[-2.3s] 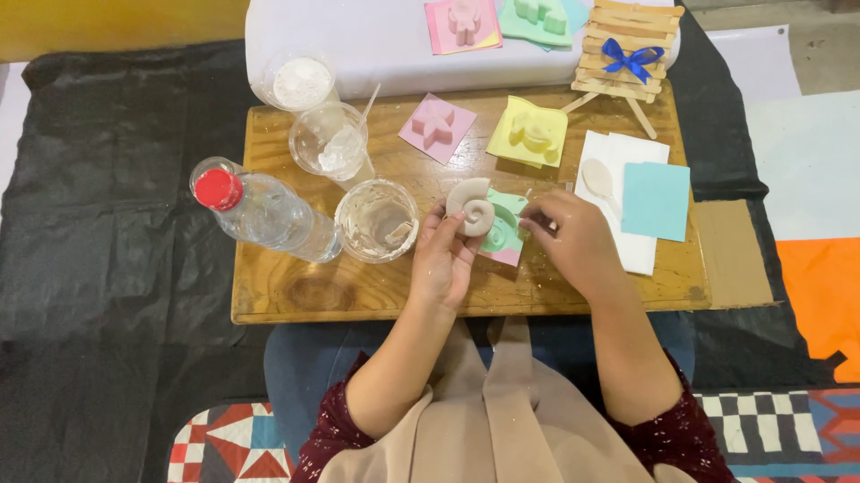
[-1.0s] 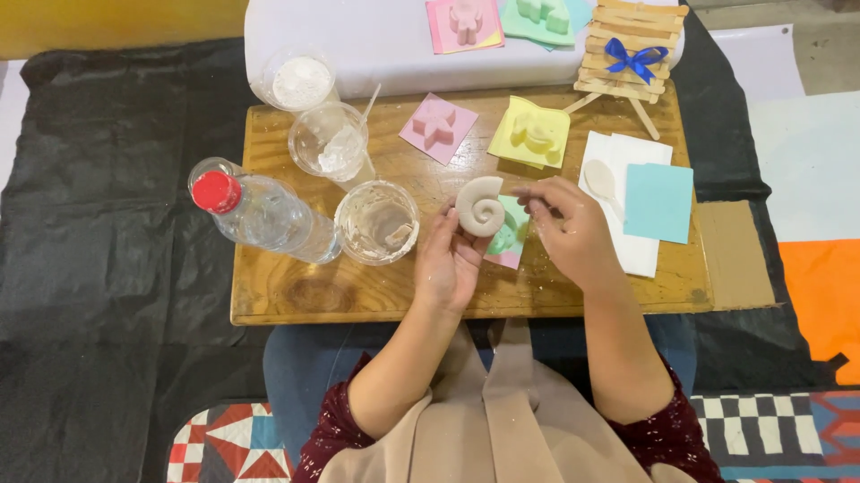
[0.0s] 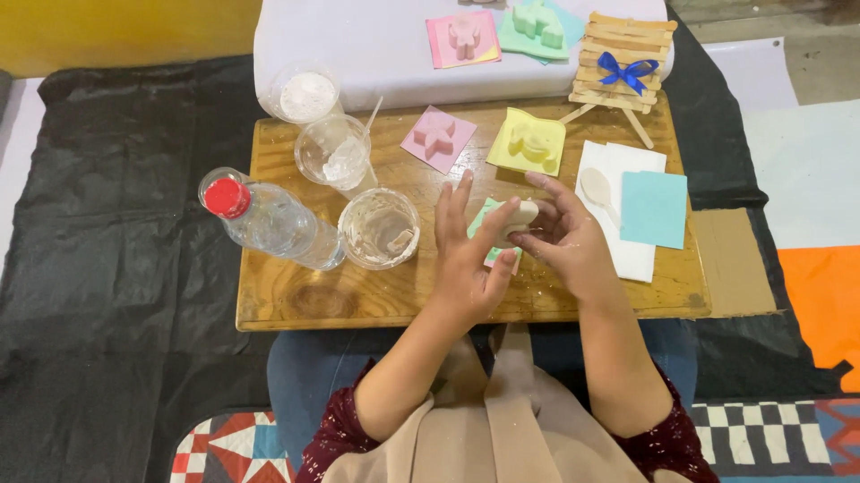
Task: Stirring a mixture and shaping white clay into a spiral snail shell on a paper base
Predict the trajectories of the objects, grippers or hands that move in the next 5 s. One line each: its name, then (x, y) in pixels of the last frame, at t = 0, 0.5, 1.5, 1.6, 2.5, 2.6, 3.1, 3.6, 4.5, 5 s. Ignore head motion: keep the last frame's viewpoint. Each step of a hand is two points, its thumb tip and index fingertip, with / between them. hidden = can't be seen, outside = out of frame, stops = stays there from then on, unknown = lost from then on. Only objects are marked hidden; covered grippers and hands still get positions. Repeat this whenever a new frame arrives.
white clay spiral snail shell: (515, 219) (514, 216) (508, 220) (504, 221) (485, 219) (478, 221) (486, 223) (482, 221) (483, 216) (483, 204)
left hand: (513, 250)/(514, 200) (462, 235)/(485, 217) (509, 243)/(490, 209) (502, 237)/(489, 216) (488, 237)/(476, 218) (486, 235)/(469, 215) (487, 240)/(472, 217) (483, 234)/(464, 216) (463, 220)/(472, 214) (459, 209)/(466, 208)
right hand: (510, 243)/(530, 174) (518, 238)/(538, 172) (511, 244)/(534, 174) (509, 248)/(530, 176) (482, 263)/(476, 215) (492, 252)/(491, 204) (516, 245)/(506, 200) (504, 255)/(513, 192) (504, 301)/(514, 229) (538, 305)/(548, 222)

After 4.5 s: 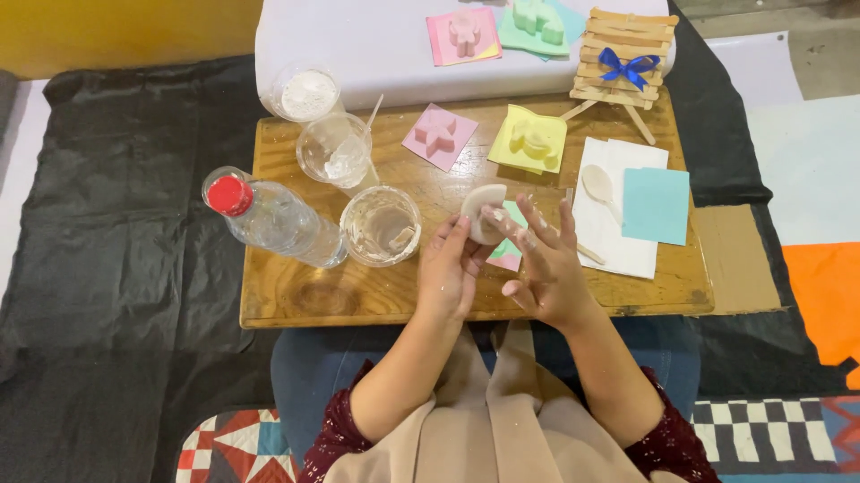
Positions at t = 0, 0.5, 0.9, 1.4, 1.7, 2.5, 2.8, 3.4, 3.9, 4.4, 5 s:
white clay spiral snail shell: (484, 213) (484, 202) (483, 191) (476, 184) (472, 181) (472, 184) (469, 184) (466, 183) (461, 180) (462, 178) (473, 186)
left hand: (464, 218)/(473, 212) (460, 207)/(467, 206) (459, 195)/(475, 198) (449, 193)/(471, 190) (446, 194)/(468, 188) (447, 199)/(464, 187) (448, 204)/(464, 190) (446, 205)/(461, 187) (444, 202)/(458, 184) (444, 201)/(461, 185) (449, 201)/(455, 191)
right hand: (504, 299)/(514, 226) (538, 302)/(548, 220) (527, 294)/(540, 216) (534, 313)/(557, 247) (551, 289)/(587, 197) (527, 287)/(579, 207) (530, 288)/(574, 209) (544, 280)/(581, 198) (563, 264)/(572, 190) (556, 274)/(563, 203) (494, 237)/(507, 242)

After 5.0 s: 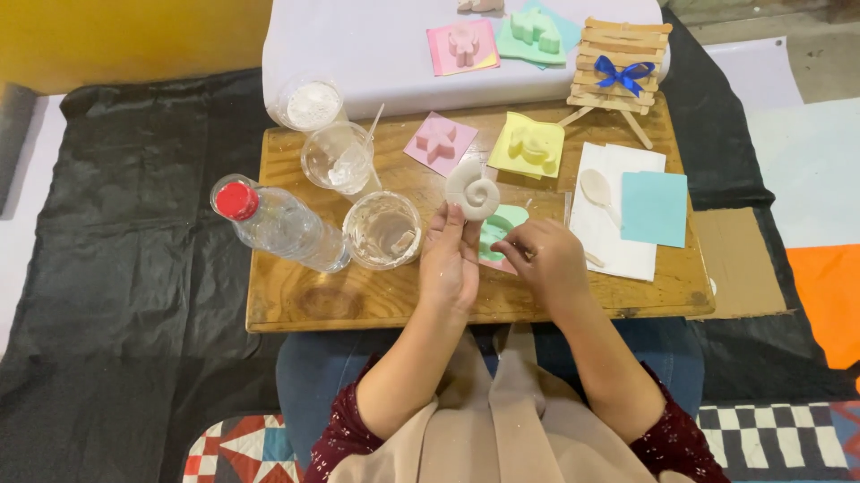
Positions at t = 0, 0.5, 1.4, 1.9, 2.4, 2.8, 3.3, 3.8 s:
white clay spiral snail shell: (472, 192) (502, 207) (515, 207) (504, 204) (508, 203) (507, 206) stops
left hand: (449, 207)/(454, 197) (482, 212)/(490, 210) (469, 211)/(487, 204) (450, 224)/(476, 194) (449, 241)/(452, 187) (449, 260)/(466, 208) (482, 266)/(481, 207) (500, 262)/(495, 211)
right hand: (493, 241)/(506, 245) (516, 217)/(511, 196) (532, 209)/(527, 198) (517, 211)/(518, 193) (525, 207)/(519, 191) (522, 213)/(519, 195) (521, 217)/(522, 199) (528, 217)/(525, 201)

